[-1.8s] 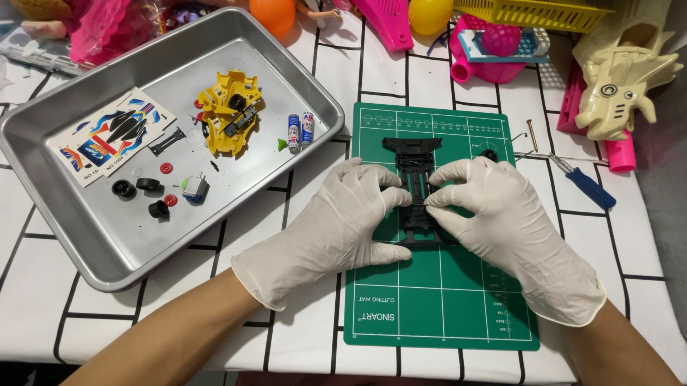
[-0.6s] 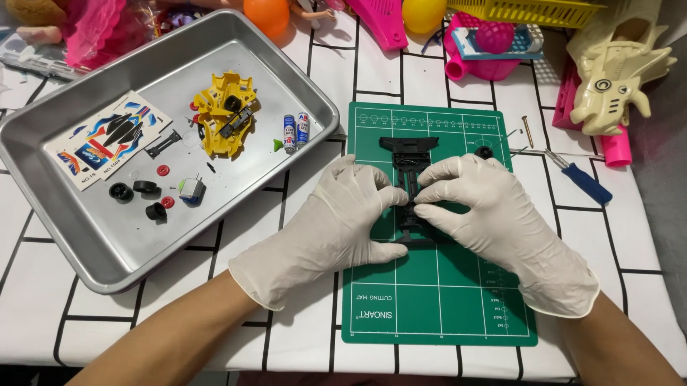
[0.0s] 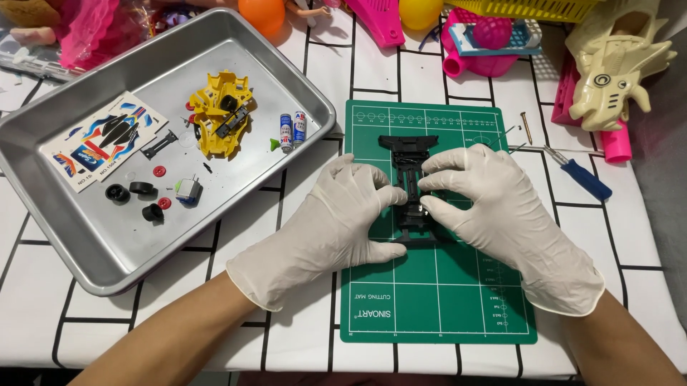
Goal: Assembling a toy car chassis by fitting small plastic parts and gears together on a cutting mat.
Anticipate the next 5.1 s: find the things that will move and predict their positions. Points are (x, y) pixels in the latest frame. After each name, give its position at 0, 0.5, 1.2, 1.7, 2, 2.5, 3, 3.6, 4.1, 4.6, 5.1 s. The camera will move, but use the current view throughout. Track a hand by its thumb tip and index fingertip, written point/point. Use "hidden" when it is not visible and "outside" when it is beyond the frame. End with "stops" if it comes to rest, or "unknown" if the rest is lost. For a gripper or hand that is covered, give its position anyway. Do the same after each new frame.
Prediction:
small flat black plastic cover: (233, 121) (233, 121) (233, 121) (233, 121) (233, 121) (233, 121) (233, 121) (233, 121) (236, 116) (240, 110) (265, 108)
left hand: (403, 254)/(401, 194) (403, 254)/(400, 196) (404, 254)/(400, 195) (404, 254)/(401, 194) (404, 254)/(404, 194) (427, 222)/(423, 198) (465, 268)/(442, 270) (463, 310)/(495, 280) (256, 78)/(252, 60) (224, 135)/(223, 111) (250, 116)/(261, 108)
right hand: (424, 200)/(419, 189) (435, 202)/(420, 187) (440, 217)/(413, 212) (452, 213)/(419, 209) (462, 214)/(421, 206) (414, 230)/(418, 144) (404, 280)/(440, 173) (419, 329)/(397, 248) (489, 187)/(497, 187) (498, 172)/(504, 161) (533, 140)/(529, 138)

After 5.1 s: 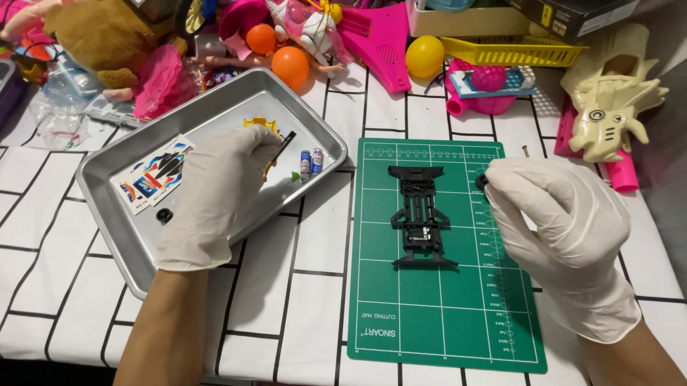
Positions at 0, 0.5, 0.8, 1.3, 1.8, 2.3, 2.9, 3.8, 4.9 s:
small flat black plastic cover: (281, 148) (389, 219) (390, 229) (377, 211) (365, 210) (364, 220) (364, 220) hidden hidden
left hand: (269, 155)/(279, 148) (384, 213)/(386, 222) (392, 220)/(387, 233) (367, 219)/(369, 219) (365, 214)/(347, 221) (234, 203)/(235, 191) (259, 187)/(266, 175) (389, 243)/(399, 219) (414, 239)/(412, 185)
right hand: (500, 170)/(492, 169) (429, 207)/(413, 204) (419, 222)/(406, 217) (424, 218)/(411, 214) (429, 216)/(414, 208) (436, 211)/(421, 207) (438, 210)/(425, 205) (404, 244)/(403, 240) (424, 177)/(417, 175)

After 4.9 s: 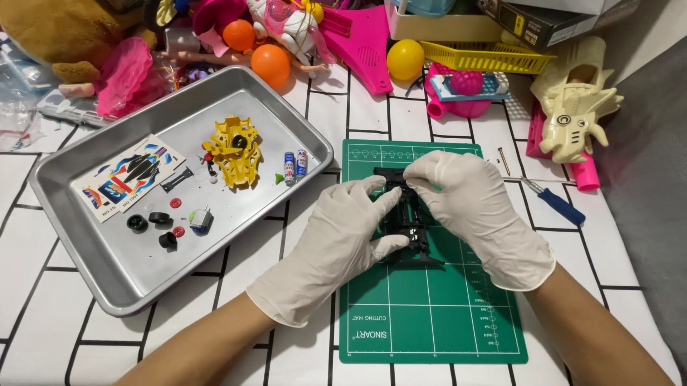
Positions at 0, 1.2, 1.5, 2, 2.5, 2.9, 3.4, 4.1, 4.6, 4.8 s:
left hand: (403, 239)/(400, 186) (403, 231)/(386, 169) (401, 232)/(388, 168) (403, 231)/(389, 168) (403, 231)/(389, 169) (401, 232)/(388, 167) (401, 231)/(397, 166) (402, 231)/(389, 184) stops
right hand: (411, 178)/(404, 176) (408, 176)/(412, 178) (407, 183)/(409, 175) (407, 184)/(405, 189) (406, 185)/(403, 184) (411, 182)/(410, 185) (403, 183)/(405, 182) (407, 177)/(405, 183) (406, 191)/(410, 193) (405, 190)/(409, 192)

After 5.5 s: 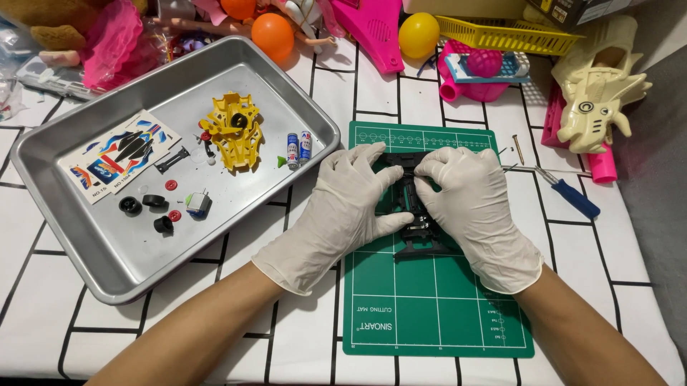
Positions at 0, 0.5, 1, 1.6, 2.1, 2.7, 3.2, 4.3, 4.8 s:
small flat black plastic cover: hidden hidden hidden hidden hidden hidden (398, 199) (418, 167) (413, 167)
left hand: (411, 217)/(400, 170) (410, 219)/(400, 169) (409, 218)/(402, 166) (374, 175)/(392, 152) (370, 237)/(360, 195) (346, 229)/(366, 197) (394, 215)/(405, 192) (411, 220)/(401, 152) (408, 213)/(401, 155)
right hand: (416, 173)/(419, 176) (417, 173)/(420, 175) (417, 174)/(419, 177) (417, 170)/(422, 175) (441, 170)/(439, 167) (445, 170)/(444, 172) (433, 171)/(430, 166) (430, 166)/(425, 165) (430, 172)/(418, 169)

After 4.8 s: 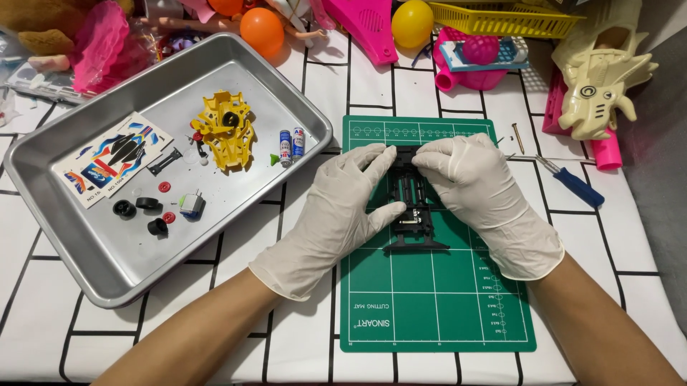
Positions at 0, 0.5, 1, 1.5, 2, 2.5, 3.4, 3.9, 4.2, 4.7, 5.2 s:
left hand: (403, 207)/(393, 147) (403, 208)/(393, 151) (409, 205)/(391, 152) (409, 207)/(390, 159) (405, 207)/(394, 151) (397, 208)/(388, 154) (393, 202)/(385, 154) (361, 172)/(378, 152) (367, 199)/(392, 165) (194, 89)/(184, 75) (172, 143)/(195, 125)
right hand: (424, 165)/(412, 161) (427, 164)/(412, 162) (430, 163)/(410, 159) (426, 167)/(406, 162) (424, 163)/(411, 158) (416, 167)/(415, 160) (419, 164)/(416, 149) (433, 196)/(408, 188) (424, 197)/(407, 180) (419, 210)/(431, 141) (425, 195)/(426, 124)

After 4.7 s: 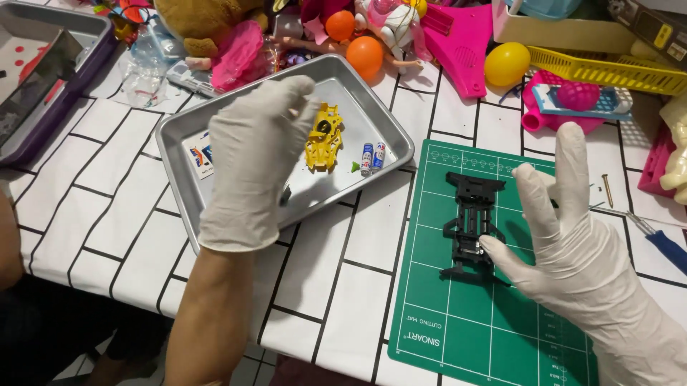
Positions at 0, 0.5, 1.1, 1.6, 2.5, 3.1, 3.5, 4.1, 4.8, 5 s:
left hand: (314, 97)/(309, 84) (271, 138)/(291, 127) (276, 136)/(286, 131) (439, 216)/(444, 216) (460, 220)/(482, 215) (459, 219)/(458, 220) (456, 235)/(458, 212) (447, 292)/(462, 204) stops
right hand: (488, 239)/(521, 172) (496, 226)/(515, 157) (492, 226)/(505, 162) (486, 224)/(470, 217) (475, 216)/(469, 222) (480, 225)/(481, 216) (482, 235)/(478, 232) (472, 242)/(470, 237) (472, 238)/(478, 231) (476, 233)/(478, 224)

